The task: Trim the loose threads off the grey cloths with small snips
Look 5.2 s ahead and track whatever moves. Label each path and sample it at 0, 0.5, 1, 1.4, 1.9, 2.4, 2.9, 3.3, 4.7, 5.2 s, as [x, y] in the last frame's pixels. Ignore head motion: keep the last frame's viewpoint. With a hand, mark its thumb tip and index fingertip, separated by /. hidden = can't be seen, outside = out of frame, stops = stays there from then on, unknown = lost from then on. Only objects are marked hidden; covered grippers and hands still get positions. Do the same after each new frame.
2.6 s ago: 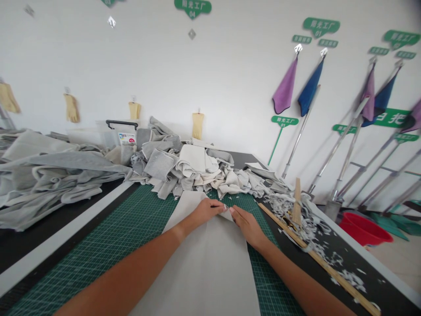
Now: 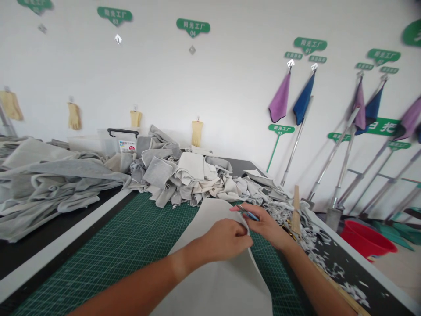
small blue thread snips: [249, 214] [257, 202] [316, 163] [363, 155] [354, 165] [327, 169] [250, 185] [246, 190] hidden hidden
light grey cloth: [217, 270] [217, 265] [234, 215] [269, 202] [247, 200] [235, 209] [238, 251] [217, 245] [52, 176] [52, 176]
left hand: [246, 239]/[241, 250] [255, 241]/[249, 252] [219, 249]/[210, 245] [184, 197]/[182, 204] [166, 179]/[167, 189] [169, 173]/[174, 171] [239, 246]/[245, 236] [213, 209]/[215, 213] unknown
right hand: [243, 216]/[234, 210] [247, 202]/[246, 204] [294, 163]/[293, 160] [327, 157]/[338, 158] [326, 170]/[336, 176] [306, 172]/[308, 177] [236, 192]/[238, 198] [237, 195]/[232, 196] [239, 188]/[244, 194] [245, 182]/[248, 182]

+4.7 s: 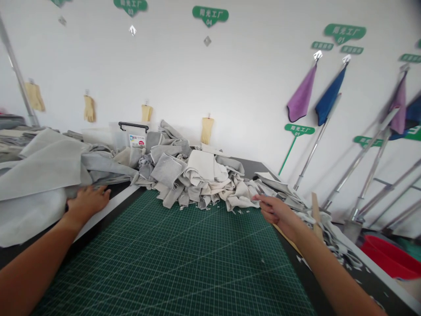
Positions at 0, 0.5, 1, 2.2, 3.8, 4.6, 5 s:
small blue thread snips: hidden hidden hidden [254, 223] [269, 195] [245, 219] [268, 202]
grey cloth with darker side: hidden hidden [257, 188] [228, 253] [194, 273] [209, 283] [226, 266]
right hand: [257, 196]/[261, 204] [260, 188]/[263, 188] [260, 192]/[264, 194] [239, 224]/[246, 236] [256, 196]/[256, 201] [227, 225]/[229, 224] [250, 203]/[251, 207]

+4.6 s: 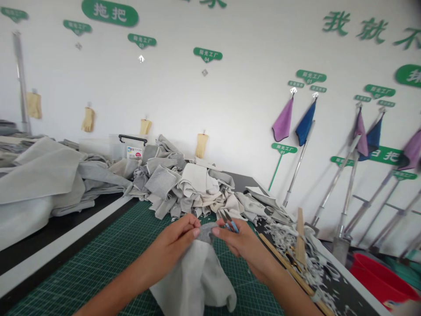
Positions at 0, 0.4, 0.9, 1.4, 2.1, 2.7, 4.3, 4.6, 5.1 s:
small blue thread snips: [229, 222] [247, 207] [299, 187] [225, 263] [227, 258] [234, 258] hidden [238, 236] [240, 238]
grey cloth with darker side: [196, 276] [212, 261] [208, 205] [196, 296] [201, 293] [205, 286] [199, 273] [203, 283] [205, 301]
left hand: [200, 229]/[199, 236] [200, 243]/[200, 246] [145, 186]/[150, 178] [215, 229]/[210, 241] [217, 236]/[216, 254] [219, 237]/[220, 255] [179, 223]/[182, 220] [229, 235]/[231, 227] [228, 239]/[229, 239]
right hand: [214, 226]/[216, 228] [233, 207]/[234, 212] [282, 189]/[299, 205] [209, 255]/[213, 260] [221, 250]/[222, 263] [223, 251]/[222, 258] unknown

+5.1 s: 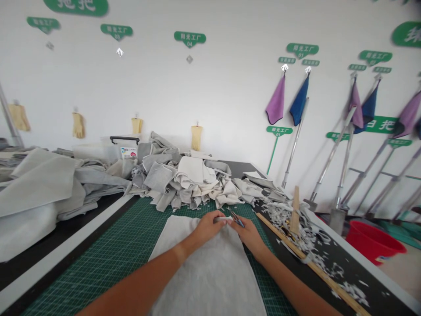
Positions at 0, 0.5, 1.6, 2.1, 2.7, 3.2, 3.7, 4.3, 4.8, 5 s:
small blue thread snips: [236, 219] [235, 223] [230, 219] [230, 221] [230, 220] [231, 221] [234, 225] [254, 215] [202, 209] [199, 216]
grey cloth with darker side: [207, 274] [207, 283] [207, 277] [208, 277] [209, 283] [209, 286] [208, 285] [220, 276] [209, 276] [208, 280]
left hand: [225, 221]/[227, 221] [225, 219]/[226, 219] [223, 215]/[225, 218] [224, 217]/[227, 220] [224, 216]/[227, 220] [225, 218]/[227, 220] [225, 218]/[227, 220] [194, 221]/[193, 220] [189, 215]/[190, 213] [188, 213]/[190, 213]
right hand: [230, 220]/[231, 227] [230, 222]/[233, 229] [232, 219]/[235, 230] [231, 220]/[235, 232] [230, 221]/[235, 231] [231, 221]/[234, 231] [228, 225]/[229, 227] [250, 214]/[251, 216] [198, 211]/[198, 210] [195, 217]/[195, 215]

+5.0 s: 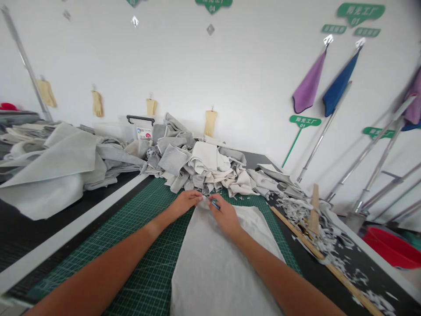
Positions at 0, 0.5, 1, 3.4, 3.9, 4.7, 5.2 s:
small blue thread snips: [214, 203] [214, 203] [213, 205] hidden hidden [227, 200] [208, 204]
grey cloth with darker side: [220, 263] [220, 267] [220, 271] [265, 185] [270, 240] [220, 258] [214, 261]
left hand: [202, 198]/[204, 198] [204, 199]/[206, 198] [205, 201]/[208, 201] [191, 174]/[192, 177] [174, 177]/[179, 175] [196, 197]/[193, 204] [196, 201]/[197, 207]

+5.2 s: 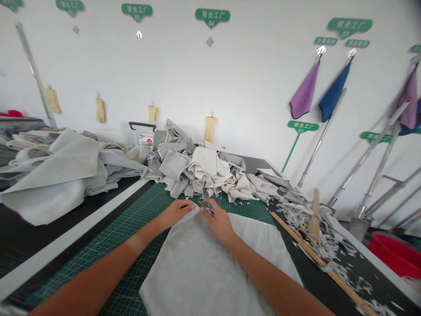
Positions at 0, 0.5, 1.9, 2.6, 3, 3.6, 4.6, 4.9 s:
right hand: [205, 209]/[203, 205] [206, 208]/[205, 210] stops

